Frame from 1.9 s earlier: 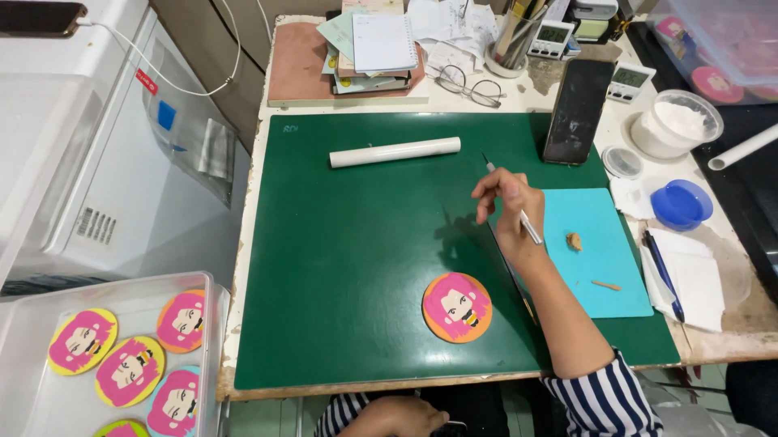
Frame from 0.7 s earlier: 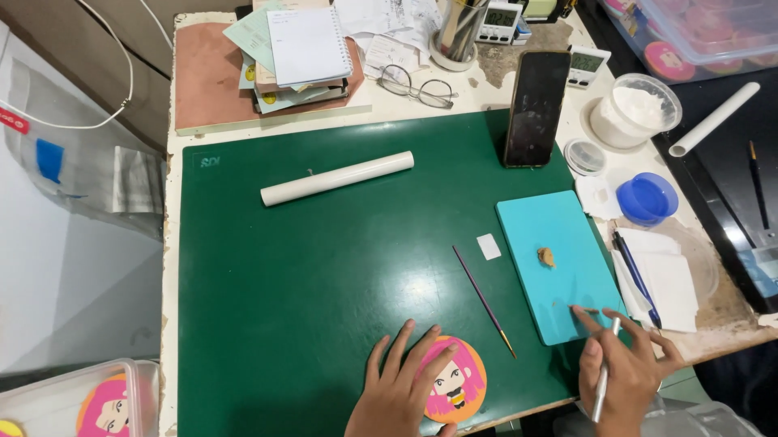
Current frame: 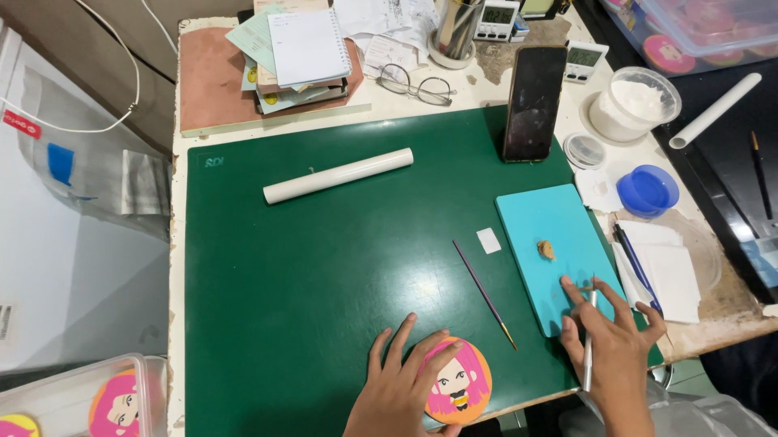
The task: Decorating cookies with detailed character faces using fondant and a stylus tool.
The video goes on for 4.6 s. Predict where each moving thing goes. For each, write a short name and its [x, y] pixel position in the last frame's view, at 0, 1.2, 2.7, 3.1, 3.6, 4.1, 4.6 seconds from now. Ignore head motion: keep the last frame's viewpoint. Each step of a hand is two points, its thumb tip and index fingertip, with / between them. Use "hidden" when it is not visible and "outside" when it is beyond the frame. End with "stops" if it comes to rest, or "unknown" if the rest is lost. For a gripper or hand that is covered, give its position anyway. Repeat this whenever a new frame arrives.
silver craft knife: [590, 335] [583, 337] [593, 338] [603, 346] [586, 340] [594, 322] [588, 290]
small tan fondant lump: [547, 250] [547, 250] [547, 250] [547, 250] [547, 250] [544, 255] [531, 277]
thin tan fondant strip: [580, 289] [567, 292] [563, 301] [564, 292] [564, 283] [552, 282] [555, 284]
left hand: [471, 426]/[458, 346] [457, 424]/[458, 346] outside/[419, 400] outside outside/[438, 361] [457, 436]/[440, 360] [457, 433]/[441, 362]
right hand: [567, 315]/[561, 286] [556, 314]/[565, 332] [561, 324]/[574, 329] [586, 328]/[580, 334] [559, 323]/[568, 333] [565, 306]/[581, 320] [568, 285]/[585, 297]

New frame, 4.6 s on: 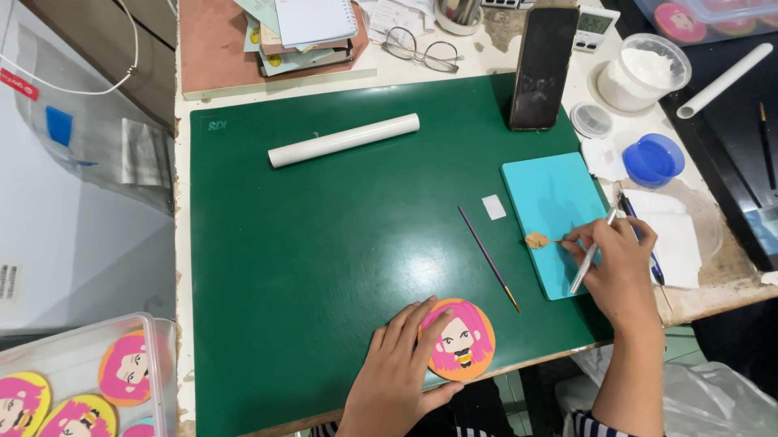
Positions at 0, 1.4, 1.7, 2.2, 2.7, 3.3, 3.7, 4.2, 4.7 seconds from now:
silver craft knife: [593, 249] [588, 296] [588, 287] [586, 294] [612, 294] [597, 332] [587, 325] [608, 290] [599, 332]
thin tan fondant strip: [562, 242] [573, 253] [572, 247] [571, 246] [574, 266] [575, 260] [573, 271] [571, 272] [577, 276]
right hand: [573, 245]/[590, 255] [573, 272]/[569, 285] [571, 269]/[559, 260] [562, 279]/[571, 290] [582, 273]/[604, 295] [579, 308]/[570, 316] [567, 304]/[569, 319] [587, 280]/[604, 292] [576, 306]/[589, 330]

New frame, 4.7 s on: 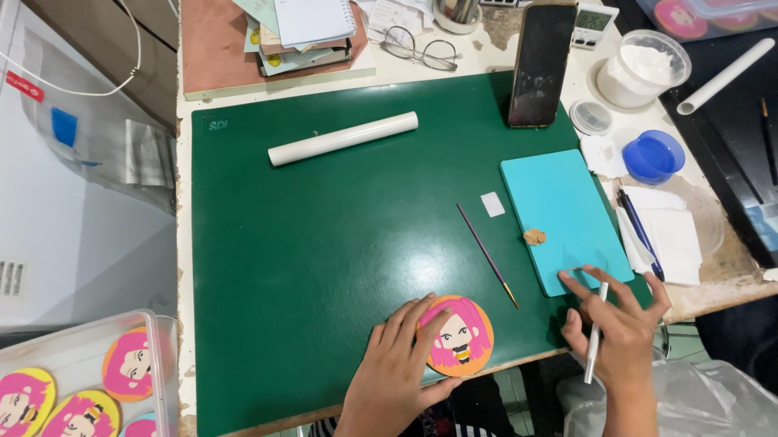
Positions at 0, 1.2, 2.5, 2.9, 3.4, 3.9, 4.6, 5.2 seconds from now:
silver craft knife: [597, 328] [591, 311] [585, 322] [584, 325] [594, 320] [571, 333] [605, 295] [593, 329]
orange-rimmed cookie with pink-haired face: [455, 335] [456, 336] [456, 335] [456, 336] [455, 336] [460, 325] [464, 320] [464, 320]
left hand: [464, 377]/[449, 311] [464, 377]/[448, 311] [465, 377]/[448, 310] [466, 377]/[447, 310] [468, 378]/[446, 309] [461, 364]/[439, 295] [467, 365]/[450, 298] [467, 365]/[450, 299]
right hand: [573, 302]/[587, 326] [569, 291]/[568, 304] [565, 296]/[549, 293] [561, 300]/[554, 307] [600, 316]/[591, 280] [557, 297]/[566, 300] [591, 272]/[602, 291] [573, 293]/[552, 276]

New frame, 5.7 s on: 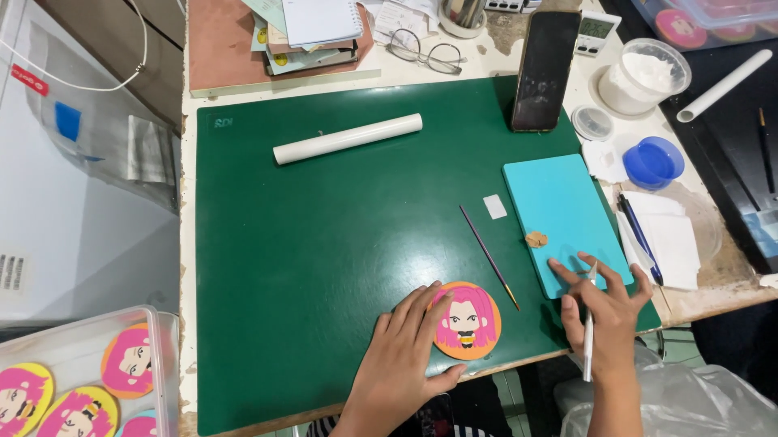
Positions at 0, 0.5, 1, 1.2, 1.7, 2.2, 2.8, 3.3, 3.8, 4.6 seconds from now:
silver craft knife: [590, 323] [579, 328] [572, 329] [574, 340] [578, 302] [501, 339] [502, 351] [504, 355] [502, 358] [497, 361]
left hand: [466, 365]/[451, 300] [466, 364]/[451, 300] [467, 367]/[451, 301] [468, 364]/[452, 301] [468, 359]/[440, 286] [461, 362]/[442, 286] [466, 366]/[457, 305] [465, 366]/[460, 307] [463, 364]/[460, 309] [465, 366]/[452, 309]
right hand: [567, 290]/[565, 305] [565, 294]/[570, 290] [558, 296]/[563, 300] [563, 303]/[565, 307] [561, 279]/[577, 293] [465, 309]/[497, 329] [477, 320]/[498, 345] [483, 320]/[499, 347] [483, 325]/[497, 349] [482, 325]/[496, 354]

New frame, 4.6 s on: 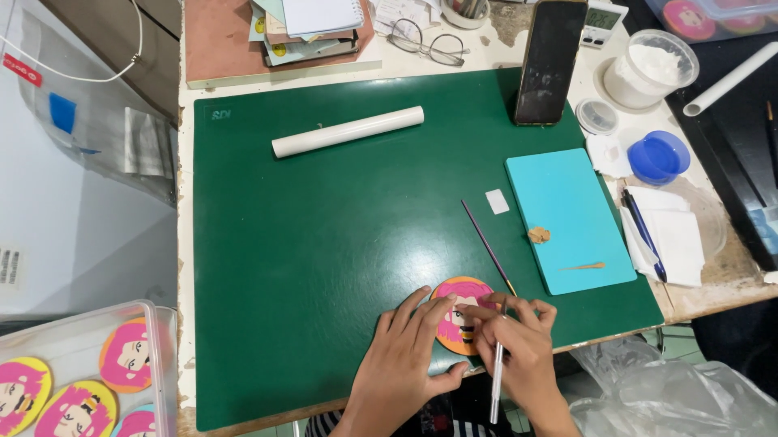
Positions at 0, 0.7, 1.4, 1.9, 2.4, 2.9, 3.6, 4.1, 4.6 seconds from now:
silver craft knife: [498, 358] [504, 355] [619, 338] [611, 333] [596, 329] [609, 331] [590, 329] [583, 331] [587, 347]
right hand: [483, 322]/[497, 351] [483, 317]/[491, 343] [608, 301]/[589, 299] [598, 298]/[592, 311] [573, 291]/[574, 302] [603, 299]/[575, 270] [571, 298]/[578, 293] [567, 302]/[574, 297] [576, 310]/[578, 301]

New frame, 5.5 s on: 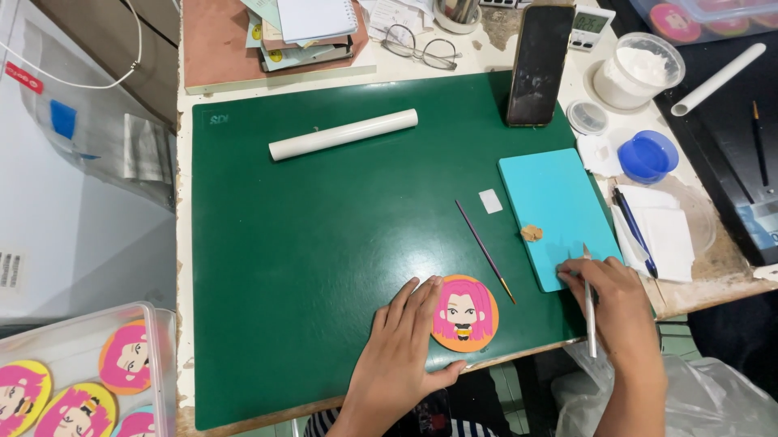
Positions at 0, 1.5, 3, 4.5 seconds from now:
silver craft knife: [588, 303] [511, 336] [506, 340] [508, 343]
left hand: [467, 362]/[439, 284] [477, 378]/[468, 302] [479, 378]/[463, 301] [475, 369]/[457, 296]
right hand: [566, 279]/[561, 270] [493, 310]/[479, 303] [488, 312]/[467, 304] [478, 316]/[465, 305]

